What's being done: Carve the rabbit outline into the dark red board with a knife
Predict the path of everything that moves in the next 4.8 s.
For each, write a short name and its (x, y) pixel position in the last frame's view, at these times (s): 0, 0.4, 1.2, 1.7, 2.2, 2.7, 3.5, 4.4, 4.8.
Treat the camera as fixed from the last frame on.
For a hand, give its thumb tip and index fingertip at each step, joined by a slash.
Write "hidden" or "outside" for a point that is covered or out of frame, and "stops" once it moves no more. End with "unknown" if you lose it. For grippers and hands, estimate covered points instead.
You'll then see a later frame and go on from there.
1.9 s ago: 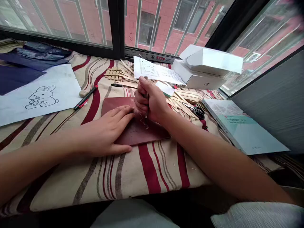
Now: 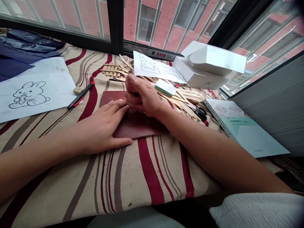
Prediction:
wooden-handled carving knife: (138, 94) (141, 94) (147, 94) (151, 93) (149, 91) (145, 91) (147, 94) (147, 93) (145, 92)

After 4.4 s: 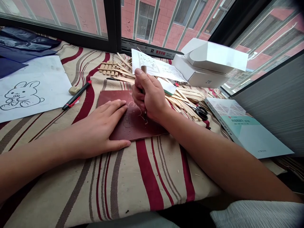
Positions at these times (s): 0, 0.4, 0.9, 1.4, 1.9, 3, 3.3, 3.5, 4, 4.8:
wooden-handled carving knife: (145, 92) (143, 92) (144, 91) (147, 93) (152, 93) (154, 97) (156, 92) (152, 92) (149, 93) (145, 94)
right hand: (135, 53)/(143, 89) (130, 57)/(139, 88) (131, 56)/(140, 88) (135, 66)/(144, 88) (153, 61)/(152, 90) (156, 71)/(155, 89) (158, 52)/(156, 86) (153, 54)/(152, 88) (143, 61)/(147, 90) (145, 69)/(146, 96)

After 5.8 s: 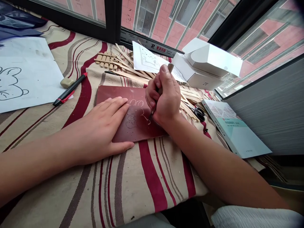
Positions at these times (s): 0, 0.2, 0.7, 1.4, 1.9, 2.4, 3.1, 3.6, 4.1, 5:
wooden-handled carving knife: (161, 92) (158, 93) (162, 96) (175, 97) (171, 98) (178, 97) (154, 93) (148, 91) (142, 89) (147, 90)
right hand: (168, 50)/(159, 87) (161, 52)/(158, 88) (170, 65)/(163, 93) (179, 74)/(178, 92) (167, 83)/(171, 97) (191, 68)/(178, 92) (147, 55)/(152, 86) unknown

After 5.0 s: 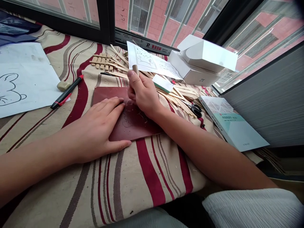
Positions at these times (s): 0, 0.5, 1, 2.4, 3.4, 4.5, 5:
wooden-handled carving knife: (142, 89) (145, 89) (145, 90) (137, 92) (148, 87) (144, 91) (144, 88)

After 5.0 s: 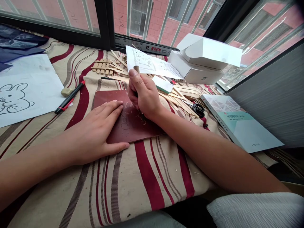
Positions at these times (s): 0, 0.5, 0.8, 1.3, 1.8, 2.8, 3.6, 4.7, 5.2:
wooden-handled carving knife: (140, 90) (133, 92) (137, 92) (135, 93) (132, 93) (140, 90) (143, 92) (128, 93) (137, 96)
right hand: (130, 54)/(136, 91) (118, 70)/(131, 93) (122, 70)/(131, 93) (117, 72)/(129, 94) (114, 75)/(127, 95) (130, 60)/(139, 92) (132, 70)/(136, 89) (111, 77)/(124, 98) (120, 67)/(130, 97)

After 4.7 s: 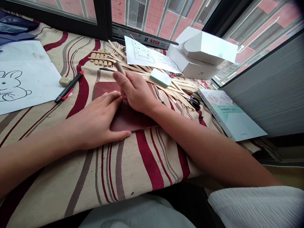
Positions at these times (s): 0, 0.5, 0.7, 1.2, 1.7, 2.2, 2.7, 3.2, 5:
wooden-handled carving knife: (129, 83) (139, 85) (149, 79) (144, 76) (142, 76) (144, 80) (143, 78) (138, 81) hidden
left hand: (134, 132)/(128, 99) (134, 132)/(126, 99) (134, 132)/(124, 97) (131, 127)/(120, 94) stops
right hand: (113, 65)/(125, 88) (123, 55)/(132, 87) (150, 28)/(146, 74) (131, 41)/(132, 62) (138, 36)/(136, 71) (146, 37)/(137, 65) (140, 33)/(139, 71) (130, 34)/(134, 71) unknown

